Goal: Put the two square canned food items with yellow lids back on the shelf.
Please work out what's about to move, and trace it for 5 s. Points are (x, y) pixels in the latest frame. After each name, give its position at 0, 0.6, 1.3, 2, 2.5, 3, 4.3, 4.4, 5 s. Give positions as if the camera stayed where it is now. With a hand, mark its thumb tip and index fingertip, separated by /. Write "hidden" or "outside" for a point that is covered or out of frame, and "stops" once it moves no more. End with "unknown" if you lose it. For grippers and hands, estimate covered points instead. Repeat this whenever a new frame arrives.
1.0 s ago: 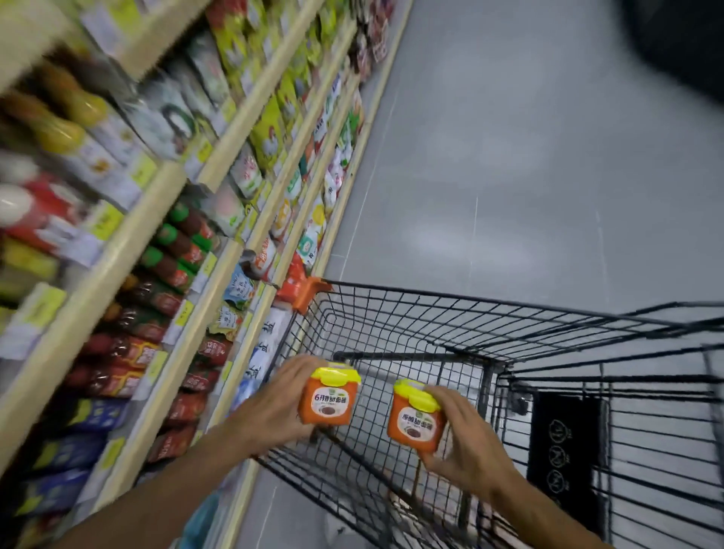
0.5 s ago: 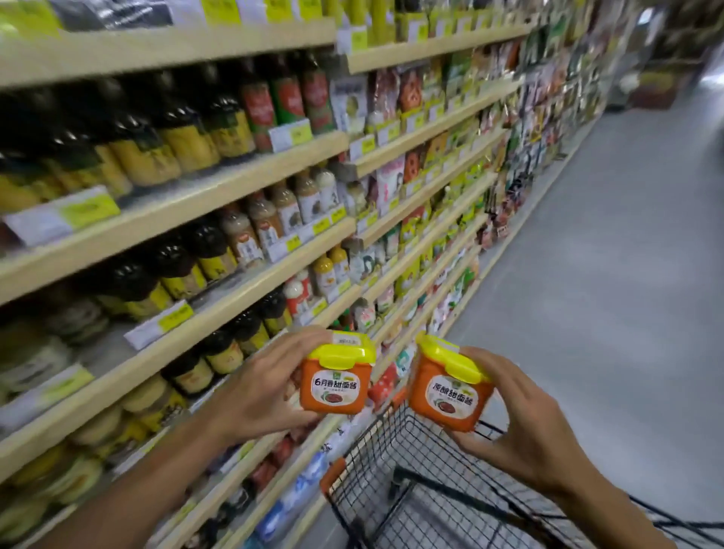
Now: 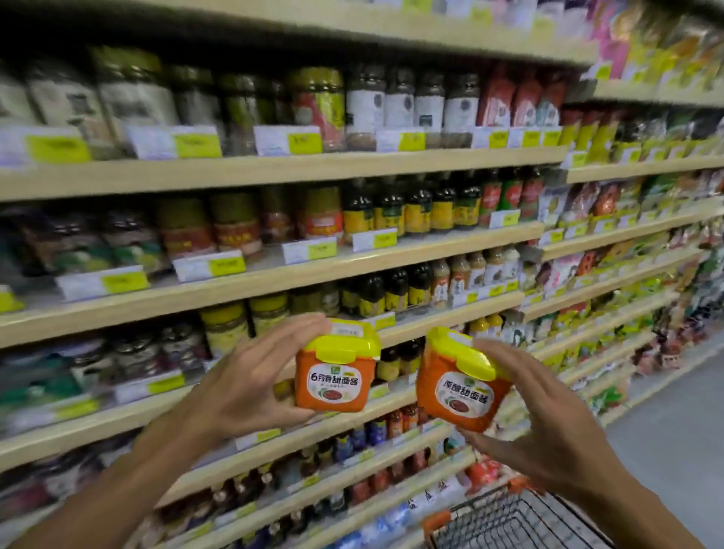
orange square tub with yellow lid (6月香 label): (336, 368) outside hidden hidden hidden hidden hidden hidden hidden
orange square tub with yellow lid (原酿 label): (463, 381) outside outside outside hidden outside outside outside outside
left hand: (324, 404)/(326, 320) outside unknown
right hand: (464, 436)/(477, 343) outside outside outside unknown

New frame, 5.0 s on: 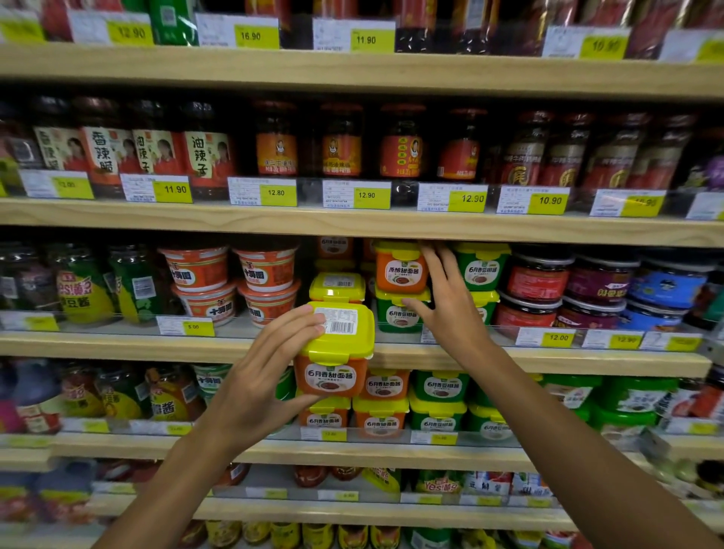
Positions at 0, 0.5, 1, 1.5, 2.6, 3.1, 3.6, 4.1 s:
orange square tub with yellow lid (6月香 label): (334, 350) (334, 346) (328, 322) (334, 294) (340, 265) stops
left hand: (332, 393)/(322, 322) (332, 389)/(320, 319) (328, 360)/(315, 296) (330, 333)/(318, 266) (320, 300)/(300, 260) (320, 312)/(299, 272) (319, 316)/(319, 278) (320, 320)/(300, 271)
right hand: (403, 298)/(423, 246) (401, 293)/(419, 248) (360, 330)/(376, 285) (341, 314)/(366, 268) (343, 301)/(367, 261) (346, 314)/(372, 273) (372, 325)/(377, 282) (341, 316)/(366, 272)

